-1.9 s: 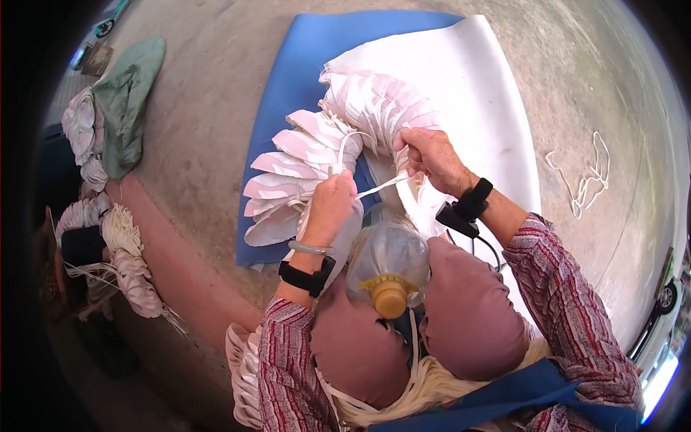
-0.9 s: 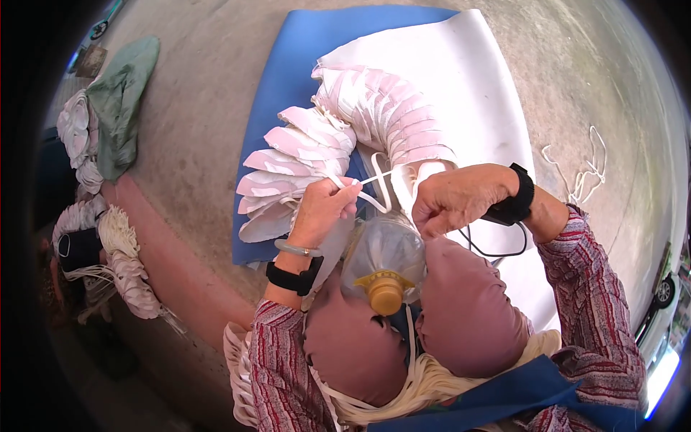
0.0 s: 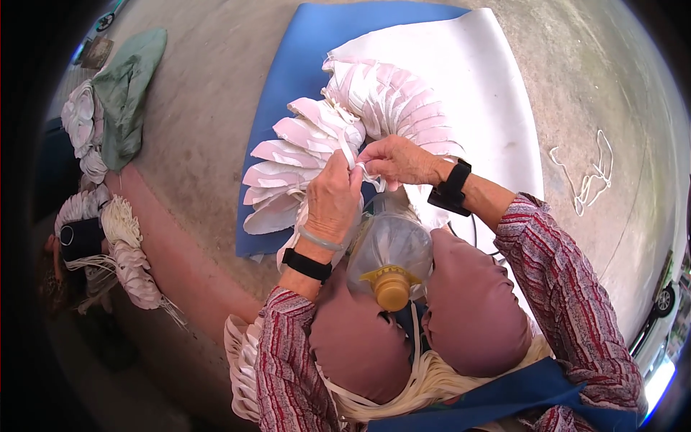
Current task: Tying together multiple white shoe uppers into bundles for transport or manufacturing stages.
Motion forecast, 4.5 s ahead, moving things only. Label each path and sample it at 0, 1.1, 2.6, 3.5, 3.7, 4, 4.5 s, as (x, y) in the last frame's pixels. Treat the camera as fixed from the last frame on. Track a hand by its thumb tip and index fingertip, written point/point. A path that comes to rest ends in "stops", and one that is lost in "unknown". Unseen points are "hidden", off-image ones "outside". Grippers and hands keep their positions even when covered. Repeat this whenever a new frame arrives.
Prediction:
bundle of pink-white shoe uppers with white lace: (345, 124) (353, 124) (340, 127) (338, 55) (369, 98) (399, 111) (443, 108)
left hand: (359, 170)/(352, 160) (366, 194)/(356, 195) (352, 211)/(340, 200) (277, 303)/(279, 302) (289, 309)/(291, 309) (301, 323)/(303, 323) (301, 339)/(303, 338)
right hand: (372, 169)/(360, 169) (381, 134)/(382, 132) (348, 159)/(354, 166) (367, 14)/(372, 19) (418, 108)/(426, 109) (442, 123)/(449, 124) (496, 113)/(493, 112)

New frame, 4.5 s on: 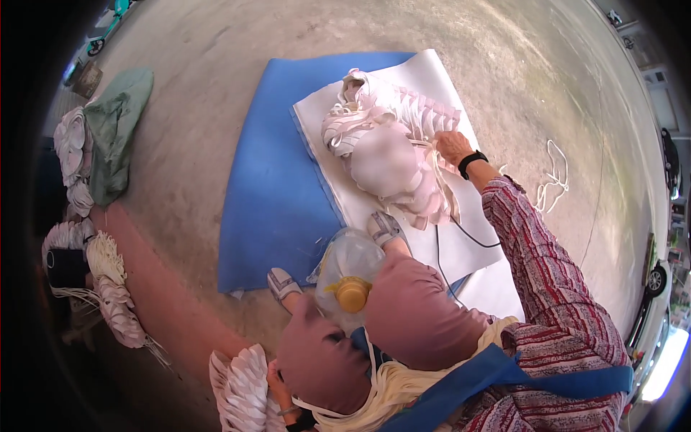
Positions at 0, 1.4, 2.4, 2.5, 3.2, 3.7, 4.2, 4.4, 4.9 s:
bundle of pink-white shoe uppers with white lace: (391, 146) (381, 135) stops
left hand: (283, 365)/(284, 365) (312, 227)/(314, 212) (300, 352)/(289, 322) (297, 357)/(284, 327) (316, 398)/(316, 390) outside (251, 431)/outside (252, 429)/outside (249, 420)/outside
right hand: (436, 142)/(434, 143) (412, 337)/(403, 293) (411, 341)/(394, 295) (415, 344)/(400, 298) (430, 307)/(407, 257) (442, 288)/(418, 238) (448, 287)/(425, 237) (451, 284)/(428, 236) (445, 282)/(421, 231)

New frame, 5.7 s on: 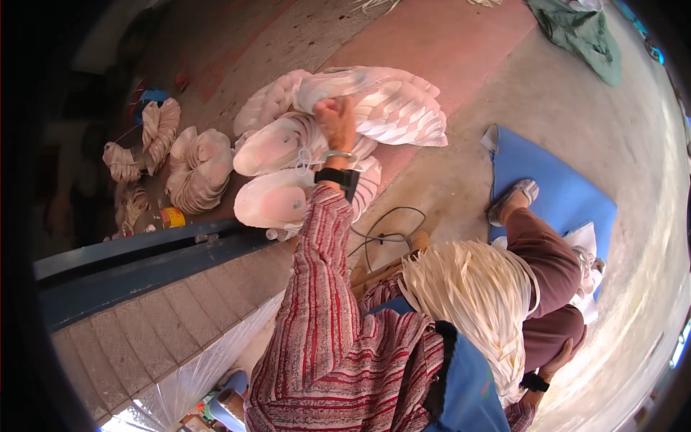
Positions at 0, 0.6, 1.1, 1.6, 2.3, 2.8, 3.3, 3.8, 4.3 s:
bundle of pink-white shoe uppers with grey string: (373, 106) (377, 106) (417, 134) (429, 171) (432, 171) (486, 168) (650, 226) (653, 237) (623, 235)
left hand: (355, 100)/(333, 101) (332, 87)/(298, 83) (449, 168)/(433, 138) (426, 228)/(422, 218) (402, 170)/(408, 173) (465, 127)/(473, 138) (638, 195)/(626, 192) (645, 288)/(656, 271) (588, 221)/(589, 198)
right hand: (574, 340)/(585, 324) (571, 344)/(581, 328) (595, 311)/(604, 300) (581, 252)/(579, 242) (580, 244)/(575, 238) (596, 244)/(590, 237) (638, 238)/(612, 216) (660, 301)/(662, 272) (638, 274)/(648, 262)

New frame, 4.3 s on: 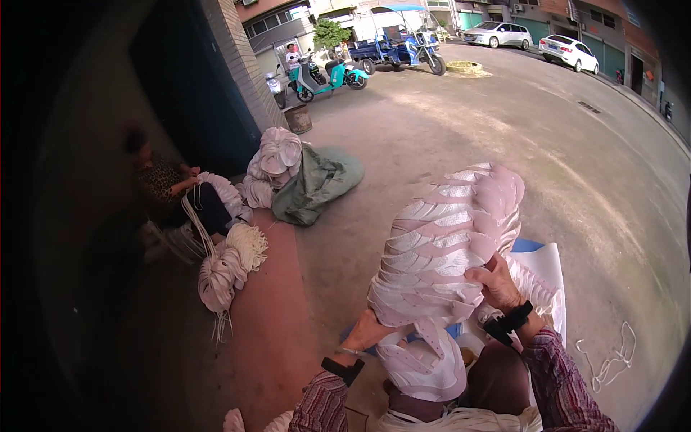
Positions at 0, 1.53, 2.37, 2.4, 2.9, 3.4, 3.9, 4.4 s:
bundle of pink-white shoe uppers with grey string: (443, 270) (454, 278) (445, 292) (447, 292) (452, 289) (432, 311) (429, 313) (430, 320)
left hand: (405, 327)/(395, 309) (439, 309)/(435, 275) (417, 333)/(416, 316) (416, 332)/(417, 315) (433, 316)/(431, 304) (412, 328)/(401, 334) (373, 323)/(362, 332) (409, 336)/(407, 330)
right hand: (469, 274)/(469, 245) (444, 334)/(440, 330) (461, 294)/(467, 276) (456, 299)/(461, 283) (434, 324)/(425, 326) (435, 322)/(428, 300) (432, 326)/(432, 324) (435, 330)/(428, 329)

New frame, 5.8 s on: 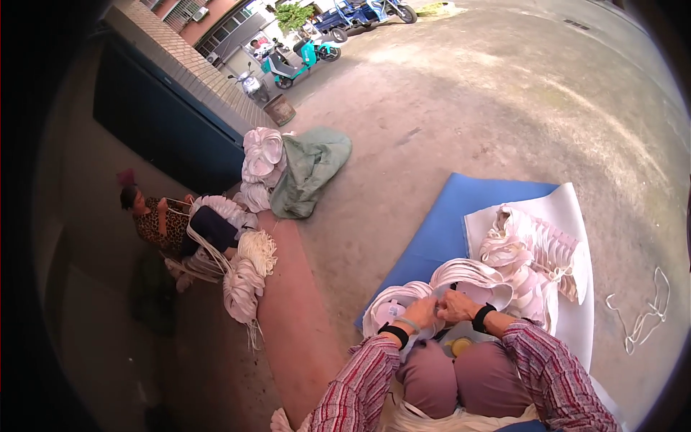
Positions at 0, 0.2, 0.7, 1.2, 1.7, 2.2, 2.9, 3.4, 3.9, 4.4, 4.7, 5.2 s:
bundle of pink-white shoe uppers with grey string: (437, 299) (431, 301) (431, 300) (430, 302) (424, 305) (425, 312) (424, 316) (431, 308) (418, 327) (425, 316) stops
left hand: (436, 313)/(435, 304) (431, 314)/(430, 305) (428, 309)/(429, 302) (426, 310)/(427, 303) (431, 305)/(427, 303) (418, 307)/(416, 312) (376, 285)/(385, 290) (434, 310)/(437, 302) (424, 323)/(424, 320) (423, 322)/(427, 327) (424, 320)/(427, 321) (421, 315)/(429, 313)
right hand: (440, 316)/(445, 309) (438, 319)/(443, 315) (442, 321)/(446, 317) (434, 303)/(436, 308) (453, 264)/(464, 281) (506, 238)/(515, 267) (417, 257)/(427, 284) (344, 332)/(361, 350) (367, 335)/(361, 321) (436, 324)/(420, 318) (436, 318)/(440, 313) (451, 324)/(463, 323)

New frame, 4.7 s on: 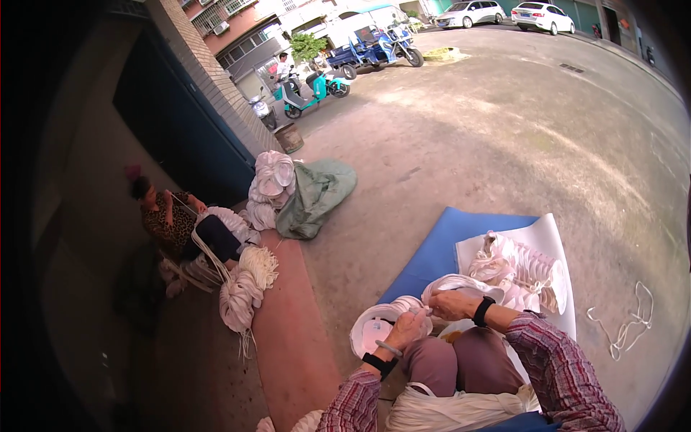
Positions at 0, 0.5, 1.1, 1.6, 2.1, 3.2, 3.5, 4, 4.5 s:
left hand: (424, 314)/(425, 319) (421, 311)/(427, 312) (423, 319)/(422, 318) (425, 312)/(419, 309) (423, 313)/(420, 313) (410, 305)/(414, 314) (404, 308)/(410, 310) (408, 312)/(403, 311) (410, 306)/(407, 307)
right hand: (434, 313)/(437, 310) (448, 313)/(457, 315) (423, 315)/(423, 316) (424, 308)/(431, 318) (429, 309)/(430, 314) (416, 307)/(408, 304) (430, 308)/(430, 309) (424, 299)/(417, 299) (419, 312)/(415, 311)

